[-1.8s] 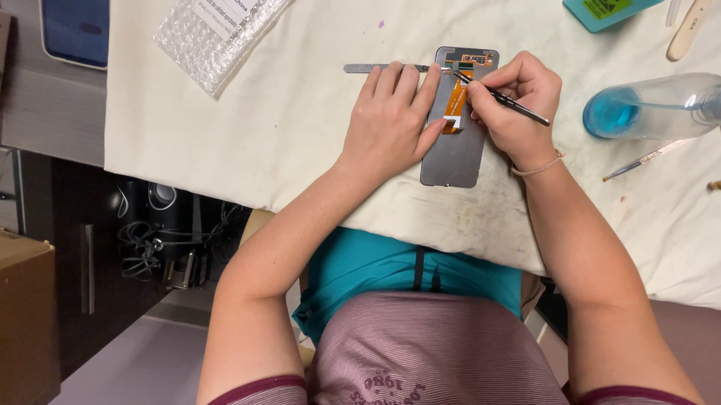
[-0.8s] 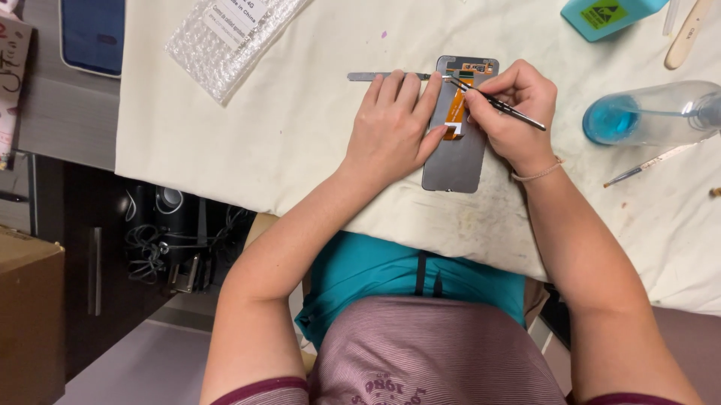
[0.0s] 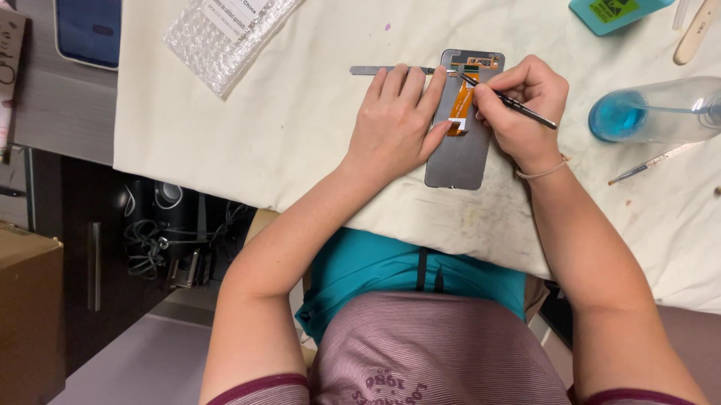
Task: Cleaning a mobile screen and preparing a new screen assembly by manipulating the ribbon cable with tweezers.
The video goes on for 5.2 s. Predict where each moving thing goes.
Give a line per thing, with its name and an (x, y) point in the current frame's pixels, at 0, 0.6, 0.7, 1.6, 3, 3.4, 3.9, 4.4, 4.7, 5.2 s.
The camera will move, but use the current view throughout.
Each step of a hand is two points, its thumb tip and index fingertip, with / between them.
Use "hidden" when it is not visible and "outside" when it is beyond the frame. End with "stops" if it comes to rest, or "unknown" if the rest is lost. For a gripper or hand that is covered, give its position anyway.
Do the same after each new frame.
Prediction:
black curved tweezers: (509, 102) (507, 102) (504, 102) (549, 75) (539, 95) stops
silver tweezers: (403, 71) (402, 71) (402, 71) (393, 61) stops
left hand: (450, 123)/(440, 69) (450, 123)/(439, 70) (449, 124)/(439, 69) (474, 160)/(482, 88) (470, 164)/(477, 87) stops
right hand: (480, 84)/(497, 95) (478, 84)/(498, 95) (475, 86)/(493, 96) (519, 54)/(543, 48) (511, 73)/(525, 83) (509, 74)/(526, 82) stops

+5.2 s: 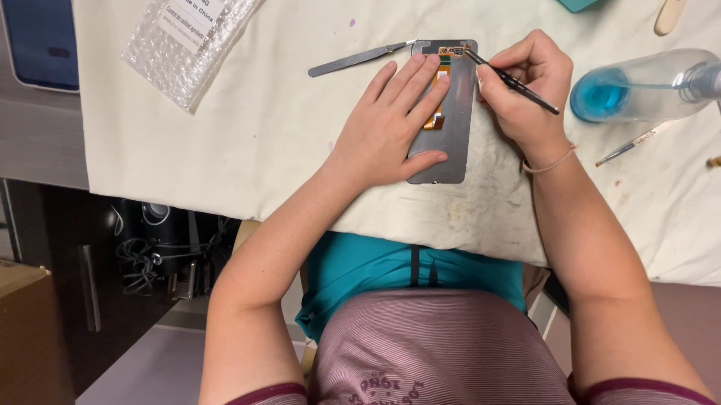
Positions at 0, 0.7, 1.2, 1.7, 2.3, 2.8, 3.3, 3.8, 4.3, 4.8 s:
black curved tweezers: (513, 82) (512, 79) (513, 78) (511, 77) (512, 79) (506, 80) (503, 80) (498, 77) (497, 78) (504, 80)
right hand: (481, 64)/(500, 69) (482, 62)/(498, 66) (482, 63)/(499, 65) (481, 64)/(497, 63) (481, 65)/(495, 62) (476, 65)/(489, 65) (474, 65)/(486, 65) (470, 64)/(482, 61) (468, 66)/(483, 64) (475, 65)/(488, 66)

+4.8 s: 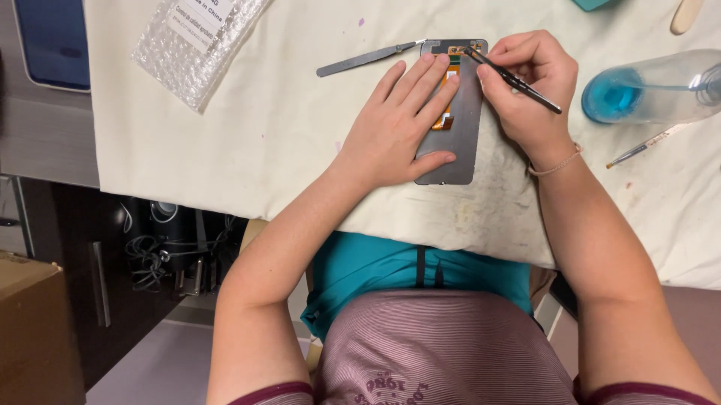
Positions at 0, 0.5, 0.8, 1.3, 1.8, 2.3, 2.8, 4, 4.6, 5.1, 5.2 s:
black curved tweezers: (514, 81) (519, 80) (521, 81) (516, 85) (520, 84) (524, 79) (523, 79) (524, 85) (526, 86) (535, 83) (535, 83)
right hand: (484, 66)/(498, 66) (489, 64)/(504, 64) (492, 63)/(507, 64) (486, 72)/(503, 71) (490, 68)/(507, 69) (494, 64)/(511, 63) (493, 64)/(509, 65) (494, 66)/(512, 71) (495, 66)/(513, 74) (503, 62)/(521, 68) (503, 62)/(521, 68)

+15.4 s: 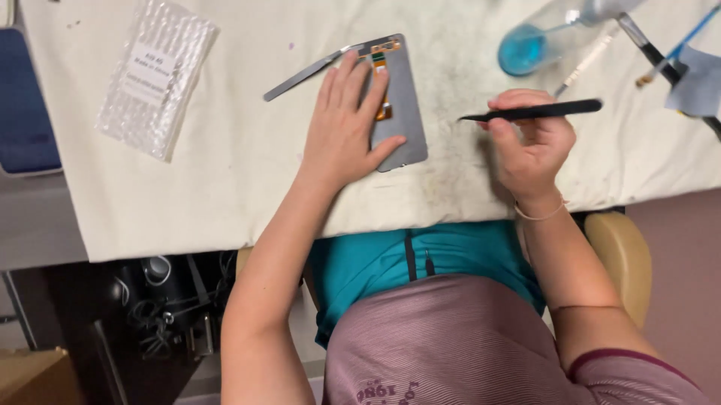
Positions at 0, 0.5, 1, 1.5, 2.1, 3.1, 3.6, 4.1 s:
black curved tweezers: (532, 111) (605, 96) (590, 110) stops
thin clear-handled brush: (587, 61) (587, 61) (635, 67) (441, 34) (427, 17) (397, 34) (396, 39) (395, 40)
right hand: (494, 112)/(497, 106) (598, 90)/(605, 124) (607, 120)/(606, 118) (411, 31)/(415, 25) (412, 25)/(405, 40) (406, 29)/(401, 42) stops

